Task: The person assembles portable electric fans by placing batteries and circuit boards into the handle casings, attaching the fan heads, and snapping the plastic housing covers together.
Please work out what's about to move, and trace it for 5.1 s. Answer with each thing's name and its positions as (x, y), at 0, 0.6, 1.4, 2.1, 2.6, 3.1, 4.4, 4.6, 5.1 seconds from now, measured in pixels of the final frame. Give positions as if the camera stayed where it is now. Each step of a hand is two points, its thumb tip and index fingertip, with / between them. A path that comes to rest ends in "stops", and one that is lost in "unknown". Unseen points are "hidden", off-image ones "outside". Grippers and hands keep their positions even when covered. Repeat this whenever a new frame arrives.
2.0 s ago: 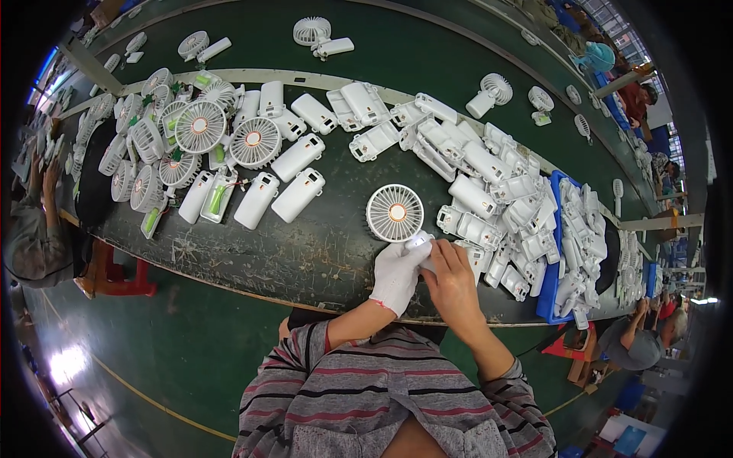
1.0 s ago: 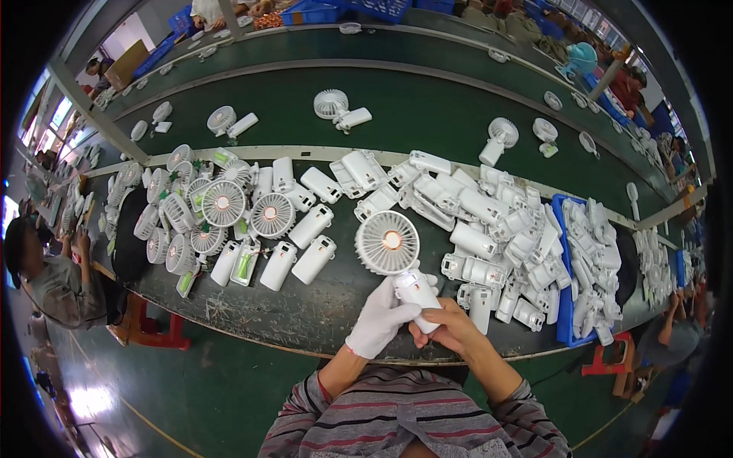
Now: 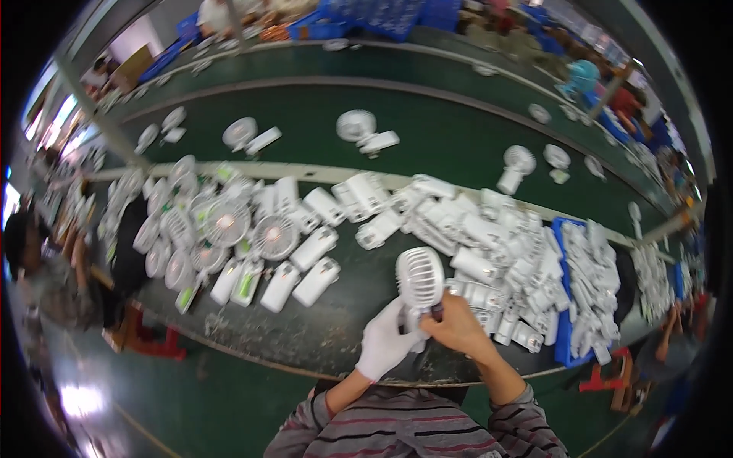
white handheld fan with green battery: (418, 298) (379, 297) (390, 307) (391, 308) (389, 302) (390, 299) (380, 303) (380, 302) (391, 299)
white plastic handle cover: (439, 307) (449, 297) (461, 284) (461, 284) (458, 286) (434, 328) (436, 314) (439, 308) (424, 313)
left hand: (425, 330)/(414, 300) (379, 305)/(392, 299) (393, 323)/(400, 316) (398, 328)/(403, 316) (399, 321)/(405, 309) (400, 315)/(404, 305) (389, 315)/(391, 306) (390, 314)/(396, 302) (388, 296)/(412, 294)
right hand: (423, 317)/(423, 295) (418, 304)/(417, 288) (406, 322)/(410, 319) (404, 325)/(397, 318) (451, 302)/(451, 279) (442, 325)/(439, 304) (433, 328)/(443, 300) (434, 325)/(447, 297) (428, 324)/(436, 298)

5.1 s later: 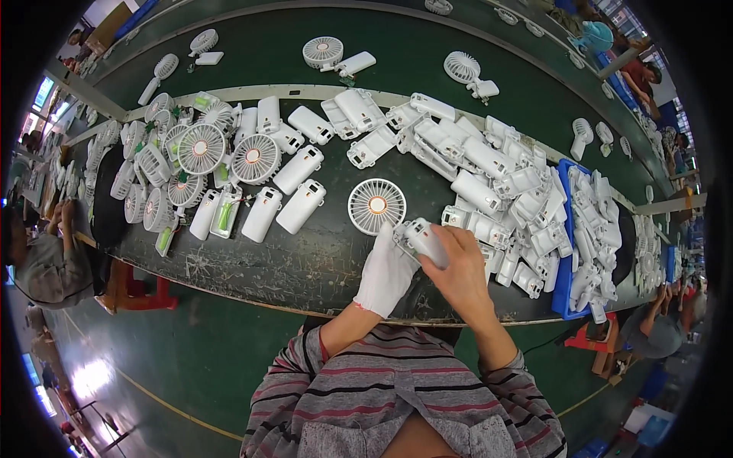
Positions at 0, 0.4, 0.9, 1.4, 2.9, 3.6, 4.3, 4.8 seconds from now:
white handheld fan with green battery: (388, 226) (395, 227) (390, 227) (388, 223) (407, 169) (425, 153) (574, 128) (601, 148)
white plastic handle cover: (425, 243) (418, 246) (415, 258) (412, 258) (422, 206) (437, 188) (566, 155) (603, 196)
left hand: (385, 223)/(411, 222) (413, 237)/(418, 229) (406, 247)/(410, 232) (402, 256)/(400, 222) (399, 184)/(411, 177) (403, 175)/(413, 165) (382, 178)/(403, 163) (382, 179)/(395, 170)
right hand: (429, 256)/(439, 227) (422, 266)/(429, 235) (407, 278)/(419, 268) (397, 280)/(403, 272) (420, 198)/(382, 217) (435, 190)/(417, 200) (561, 152)/(543, 152) (584, 205)/(560, 187)

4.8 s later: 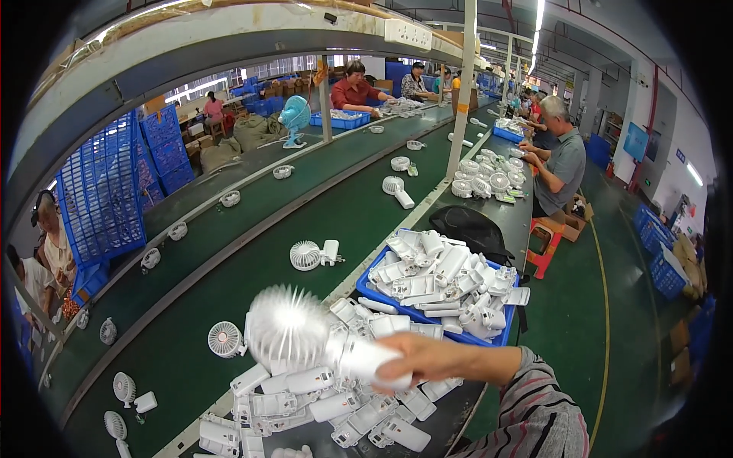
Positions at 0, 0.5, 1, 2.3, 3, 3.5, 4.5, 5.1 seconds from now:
white handheld fan with green battery: (324, 342) (319, 392) (308, 366) (238, 337) stops
white plastic handle cover: (372, 363) (358, 397) (342, 372) (248, 355) stops
white handheld fan with green battery: (231, 338) (231, 338) (231, 338) (268, 307) (252, 274) outside hidden outside
left hand: outside/(282, 446) outside/(286, 457) outside outside/(293, 456) outside/(288, 455) outside unknown
right hand: (378, 370)/(358, 363) (359, 396)/(356, 406) (368, 383)/(364, 387) (254, 320)/(249, 294) (247, 288)/(229, 243) outside (658, 397)/(680, 317) (539, 433)/(514, 441)

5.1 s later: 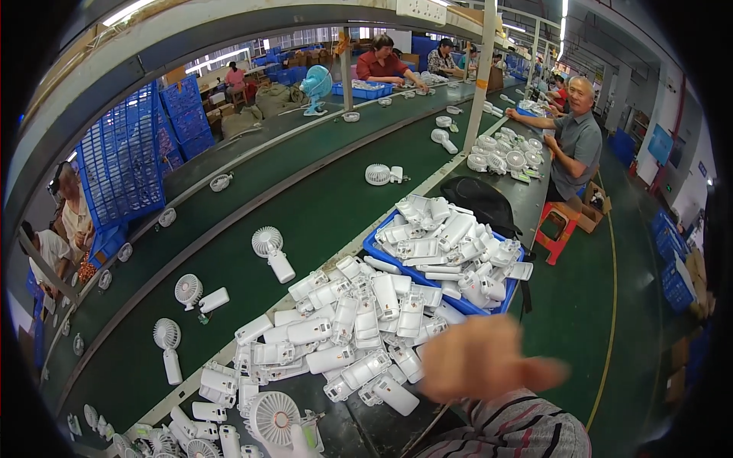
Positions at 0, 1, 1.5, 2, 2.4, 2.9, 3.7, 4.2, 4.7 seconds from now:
white handheld fan with green battery: (286, 427) (307, 441) (318, 431) (326, 411) (326, 410) (334, 436) (330, 430) (319, 437) (310, 444)
left hand: (304, 422)/(267, 411) (359, 449)/(328, 428) (349, 455)/(336, 444) outside/(339, 441) (306, 437)/(330, 431) (341, 446)/(335, 429) (337, 450)/(348, 433) (328, 443)/(337, 435) (321, 449)/(326, 444)
right hand: (509, 395)/(480, 397) outside/(274, 419) (319, 445)/(293, 400) (324, 408)/(309, 380) (336, 428)/(323, 376) (340, 441)/(329, 404) (318, 416)/(312, 403) (324, 430)/(317, 400) (337, 442)/(340, 437)

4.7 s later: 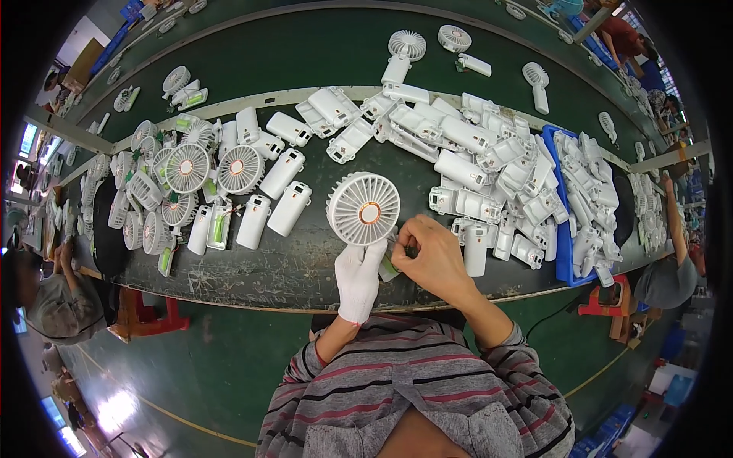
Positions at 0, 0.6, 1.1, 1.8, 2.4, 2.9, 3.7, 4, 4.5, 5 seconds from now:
white handheld fan with green battery: (372, 227) (377, 229) (390, 237) (395, 238) (397, 236) (397, 235) (398, 236) (398, 236) (397, 233) (387, 235)
left hand: (379, 240)/(383, 239) (375, 234)/(390, 234) (387, 244)/(402, 244) (393, 246)/(406, 245) (391, 242)/(403, 244) (387, 241)/(400, 242) (393, 244)/(403, 240) (401, 256)/(410, 247) (399, 249)/(407, 243) (390, 242)/(400, 239)
right hand: (400, 246)/(410, 243) (419, 237)/(412, 222) (410, 241)/(408, 231) (418, 249)/(420, 239) (412, 252)/(412, 246) (413, 249)/(410, 246) (418, 259)/(410, 254) (415, 252)/(413, 248) (407, 252)/(412, 249) (405, 263)/(409, 260)

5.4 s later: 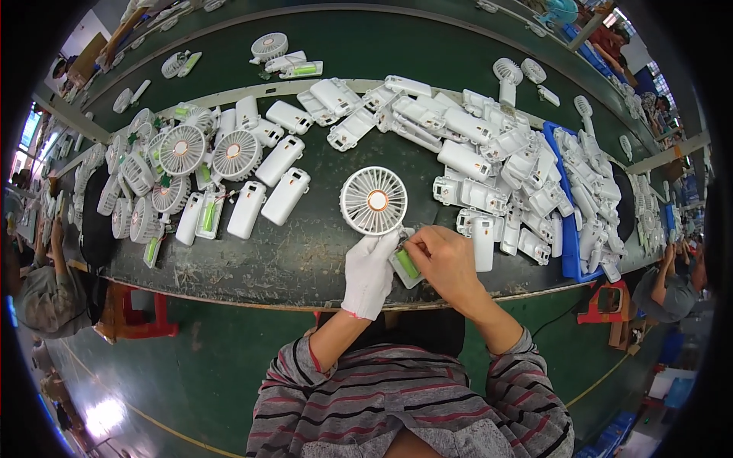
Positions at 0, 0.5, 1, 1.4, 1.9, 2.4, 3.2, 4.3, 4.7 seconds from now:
white handheld fan with green battery: (385, 223) (377, 234) (379, 228) (378, 228) (370, 228) (363, 222) (352, 228) (369, 221) (366, 222)
white plastic handle cover: (464, 160) (464, 160) (464, 160) (464, 160) (464, 160) (461, 160) (412, 228) (401, 239) (404, 242)
left hand: (393, 235)/(400, 228) (380, 242)/(391, 236) (382, 234)/(393, 227) (382, 237)/(394, 230) (375, 236)/(386, 231) (371, 230)/(380, 224) (362, 238)/(373, 230) (395, 228)/(399, 220) (392, 237)/(392, 215)
right hand: (411, 244)/(422, 244) (401, 253)/(409, 247) (401, 252)/(407, 243) (395, 250)/(406, 241) (432, 216)/(432, 204) (468, 173)/(472, 151) (428, 234)/(414, 207) (409, 261)/(401, 229) (407, 260)/(418, 234)

